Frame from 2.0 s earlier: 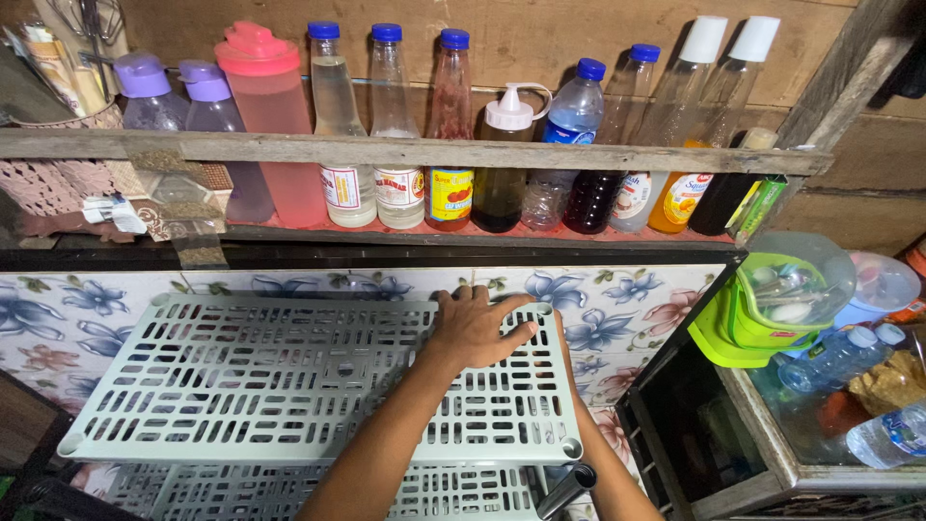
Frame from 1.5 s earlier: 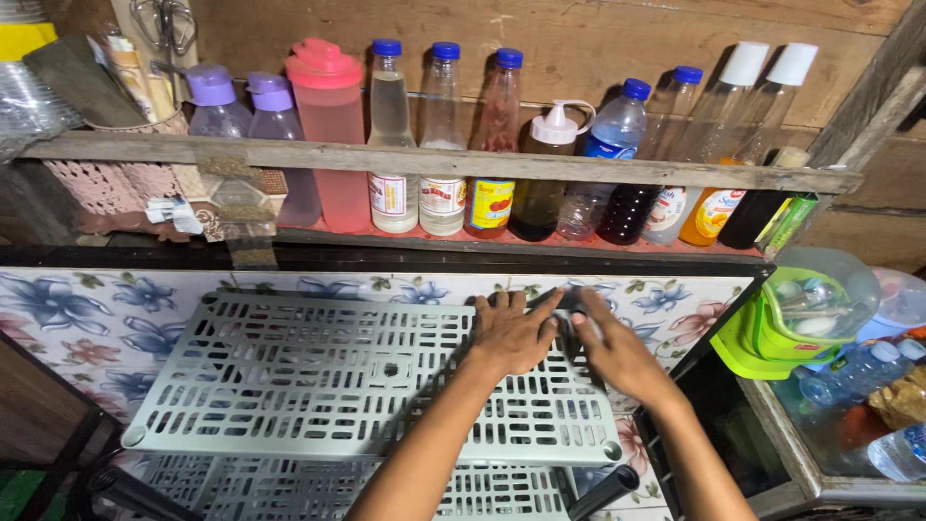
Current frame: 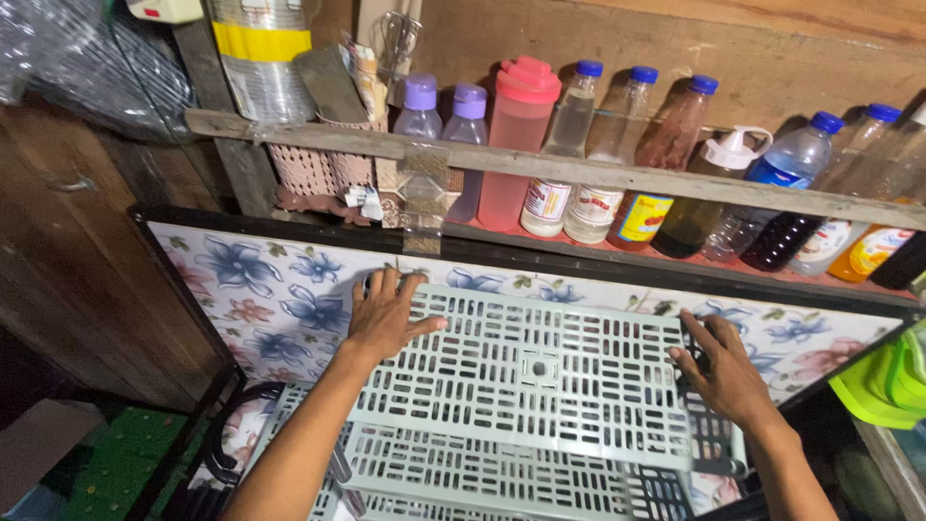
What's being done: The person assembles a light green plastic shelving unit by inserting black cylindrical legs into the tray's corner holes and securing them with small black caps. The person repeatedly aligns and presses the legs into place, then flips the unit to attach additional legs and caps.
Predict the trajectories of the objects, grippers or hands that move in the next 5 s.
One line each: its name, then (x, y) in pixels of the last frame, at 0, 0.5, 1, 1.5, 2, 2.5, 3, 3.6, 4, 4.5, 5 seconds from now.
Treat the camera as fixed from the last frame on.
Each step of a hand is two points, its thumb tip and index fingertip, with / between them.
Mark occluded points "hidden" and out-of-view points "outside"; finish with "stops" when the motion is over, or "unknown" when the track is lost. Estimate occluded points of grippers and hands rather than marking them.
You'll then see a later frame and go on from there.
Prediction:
left hand: (446, 325)/(422, 280) (448, 324)/(423, 278) (448, 324)/(420, 276) (454, 326)/(447, 281) (524, 352)/(537, 297) (501, 327)/(475, 281) (415, 298)/(392, 274) (386, 343)/(358, 332) (380, 318)/(355, 306) (461, 302)/(455, 287) (566, 344)/(560, 307)
right hand: (673, 352)/(685, 312) (674, 355)/(692, 319) (672, 355)/(699, 320) (666, 357)/(690, 322) (545, 359)/(554, 303) (592, 340)/(606, 306) (686, 333)/(703, 314) (711, 392)/(716, 381) (719, 408)/(703, 393) (704, 440)/(680, 422) (583, 420)/(552, 409)

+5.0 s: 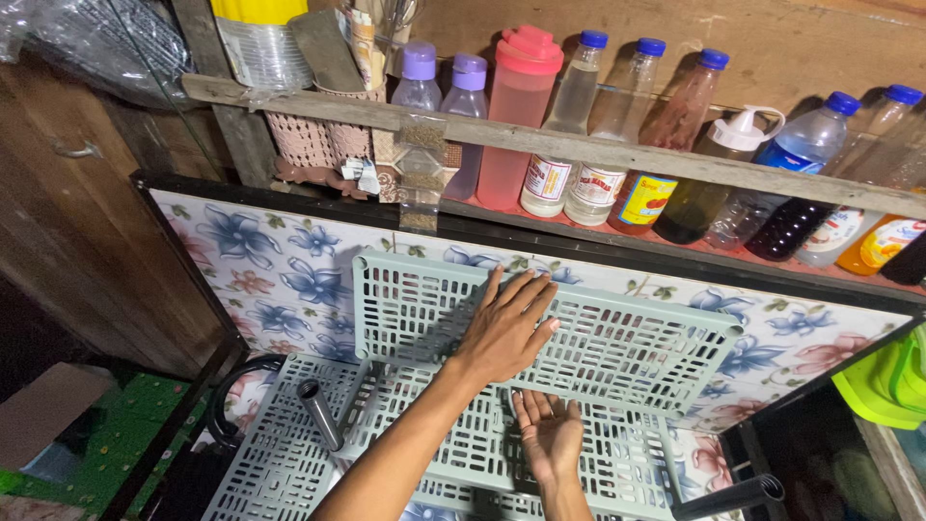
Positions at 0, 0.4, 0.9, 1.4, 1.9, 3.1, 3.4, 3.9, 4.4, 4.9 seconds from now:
light green perforated plastic tray: (531, 339) (532, 333) (539, 293) (311, 278) (50, 354) (247, 464) (257, 458) (260, 460) stops
left hand: (553, 324)/(550, 287) (560, 323)/(558, 284) (552, 275)/(555, 222) (238, 246)/(222, 169) outside (216, 450)/(198, 438) (230, 448)/(211, 437) (237, 451)/(213, 436) (300, 471)/(294, 435) (357, 452)/(360, 414)
right hand: (573, 403)/(544, 391) (556, 400)/(526, 383) (571, 377)/(540, 354) (429, 356)/(402, 321) (201, 439)/(230, 368) (301, 474)/(315, 456) (306, 469)/(322, 452) (308, 473)/(327, 454) (326, 457)/(337, 430) (371, 454)/(373, 425)

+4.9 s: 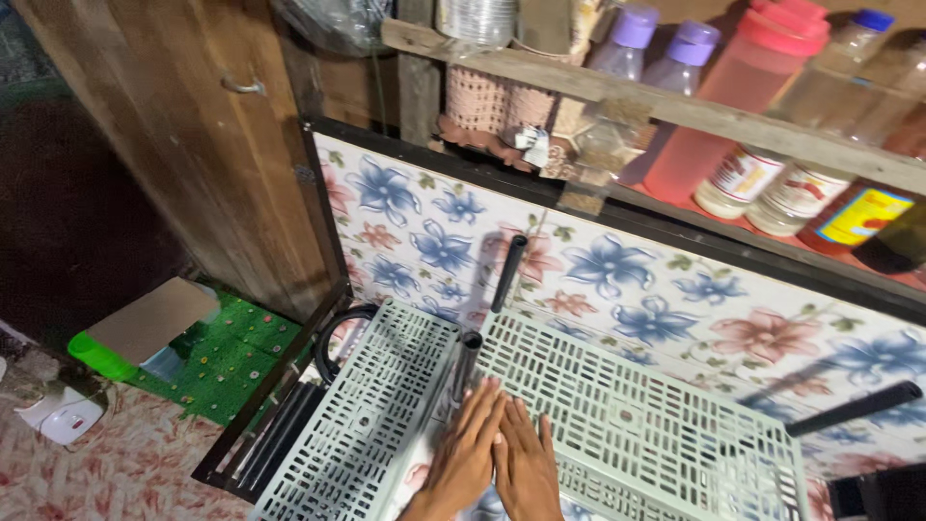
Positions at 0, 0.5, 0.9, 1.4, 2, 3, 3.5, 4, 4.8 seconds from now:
left hand: (492, 434)/(499, 396) (512, 473)/(504, 410) (536, 482)/(511, 412) (540, 480)/(515, 413) (546, 475)/(517, 414) outside outside outside outside
right hand: (500, 438)/(501, 408) (516, 467)/(514, 430) (559, 483)/(567, 443) outside/(768, 511) outside/(781, 518) outside outside outside outside

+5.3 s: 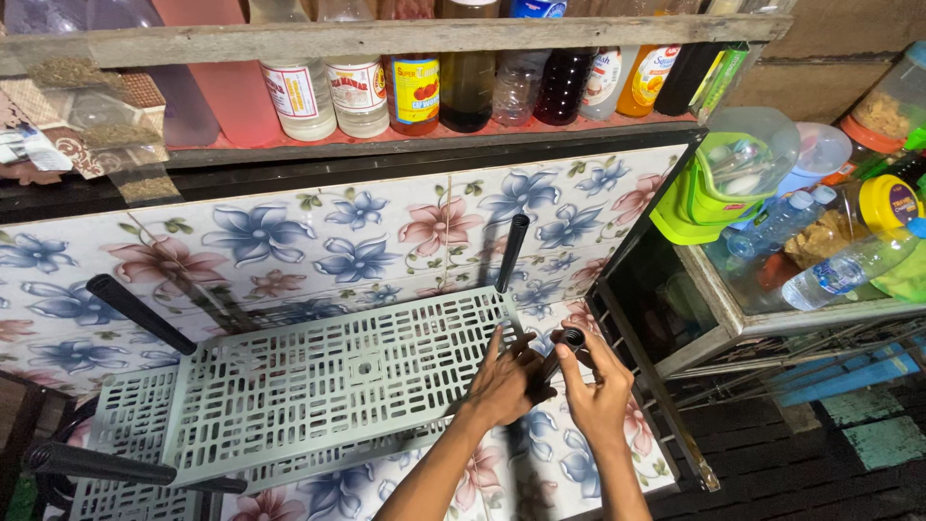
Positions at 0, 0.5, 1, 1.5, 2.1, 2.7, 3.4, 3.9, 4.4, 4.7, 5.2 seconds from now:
right hand: (560, 346)/(569, 325) (551, 344)/(579, 339) (561, 349)/(570, 318) (550, 347)/(574, 324) (546, 351)/(567, 327) (554, 347)/(575, 328) (547, 347)/(569, 331) (553, 353)/(573, 320) (559, 347)/(590, 321) (567, 347)/(579, 320) (551, 346)/(573, 323)

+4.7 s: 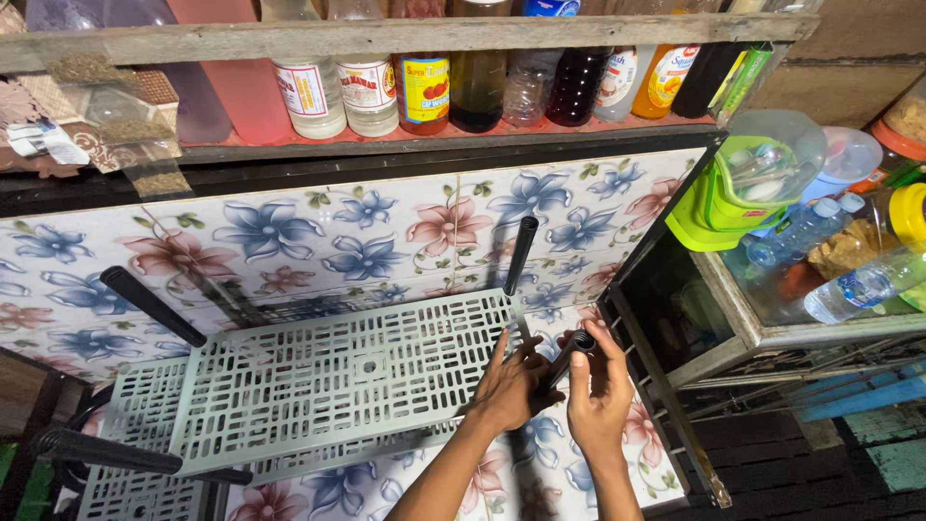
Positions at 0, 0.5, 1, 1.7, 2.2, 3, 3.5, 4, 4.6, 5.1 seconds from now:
right hand: (575, 355)/(588, 327) (558, 354)/(581, 331) (571, 357)/(586, 328) (566, 358)/(603, 320) (554, 360)/(582, 332) (554, 362)/(581, 334) (566, 355)/(580, 326) (553, 365)/(577, 332) (572, 356)/(587, 327) (557, 358)/(582, 333)

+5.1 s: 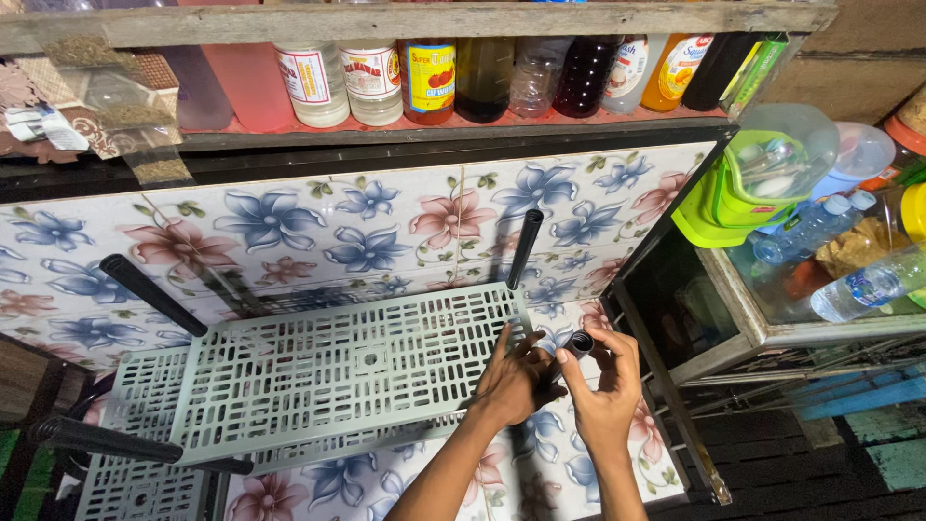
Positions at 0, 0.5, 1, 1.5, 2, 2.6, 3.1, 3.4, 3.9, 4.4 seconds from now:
black cylindrical leg: (564, 359) (564, 360) (564, 358) (563, 359) (567, 357) (557, 347) (434, 352) (332, 364) (135, 518) outside
left hand: (564, 392)/(550, 371) (562, 398)/(549, 383) (565, 392)/(561, 362) (561, 393)/(547, 372) (562, 395)/(550, 371) (523, 365)/(518, 341) (379, 398)/(364, 376) (268, 428)/(246, 404) outside outside
right hand: (561, 354)/(587, 329) (574, 357)/(590, 328) (564, 352)/(588, 329) (558, 358)/(587, 332) (583, 352)/(592, 329) (604, 342)/(618, 321) (489, 340)/(500, 314) (393, 350)/(408, 316) (212, 481)/(214, 433) outside/(16, 514)

